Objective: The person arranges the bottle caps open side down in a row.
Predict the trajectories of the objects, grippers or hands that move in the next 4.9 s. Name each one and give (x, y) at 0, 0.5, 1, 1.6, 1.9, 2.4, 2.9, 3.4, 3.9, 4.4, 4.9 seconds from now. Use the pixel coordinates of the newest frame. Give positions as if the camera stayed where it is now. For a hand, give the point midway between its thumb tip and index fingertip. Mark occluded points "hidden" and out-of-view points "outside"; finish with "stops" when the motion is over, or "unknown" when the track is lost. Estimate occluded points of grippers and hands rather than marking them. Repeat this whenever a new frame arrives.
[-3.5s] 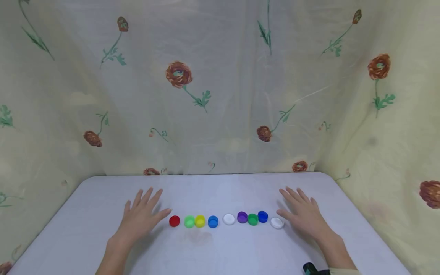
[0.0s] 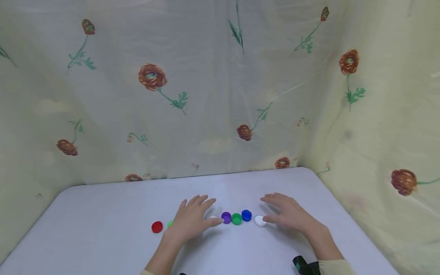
white bottle cap: (261, 221) (261, 221) (261, 221) (261, 221) (261, 221) (261, 221) (261, 221) (260, 220) (262, 218) (261, 216) (259, 212)
left hand: (224, 204) (231, 205) (236, 206) (243, 207) (247, 207) (251, 208) (253, 209) (255, 209) (260, 209) stops
right hand: (265, 203) (265, 206) (265, 207) (265, 209) (266, 209) (266, 211) (265, 214) (264, 213) (265, 211) (265, 210) (262, 206)

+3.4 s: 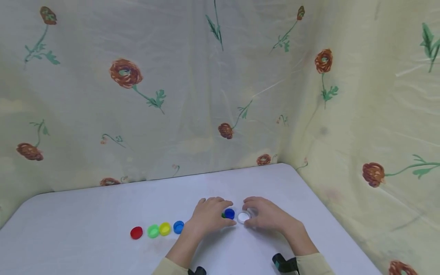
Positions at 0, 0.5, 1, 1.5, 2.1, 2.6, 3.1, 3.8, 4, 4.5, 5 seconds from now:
white bottle cap: (243, 218) (244, 216) (243, 214) (242, 210) (240, 207) (240, 206) stops
right hand: (246, 211) (248, 209) (248, 208) (244, 204) (246, 204) (246, 203) (244, 203) (246, 200) stops

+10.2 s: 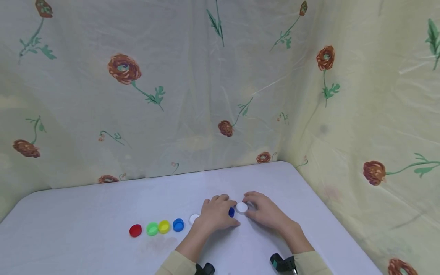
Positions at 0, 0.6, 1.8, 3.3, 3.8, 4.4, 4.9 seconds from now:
dark blue bottle cap: (231, 212) (231, 212) (228, 212) (229, 206) stops
left hand: (241, 208) (238, 205) (232, 207) (234, 200) stops
right hand: (247, 202) (245, 200) (236, 206) (235, 201) stops

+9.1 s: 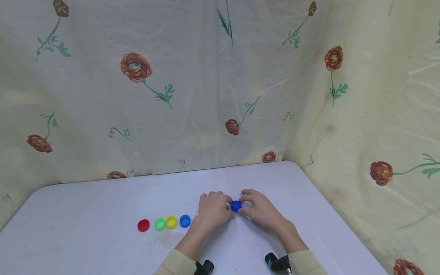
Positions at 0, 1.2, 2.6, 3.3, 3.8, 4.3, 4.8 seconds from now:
dark green bottle cap: (226, 215) (226, 215) (226, 215) (225, 214) (224, 211) (224, 207) (225, 205)
left hand: (237, 203) (238, 206) (229, 207) (227, 209) (227, 207) (228, 204) (229, 200)
right hand: (242, 202) (241, 203) (234, 204) (232, 208) (231, 206) (230, 202) (232, 200)

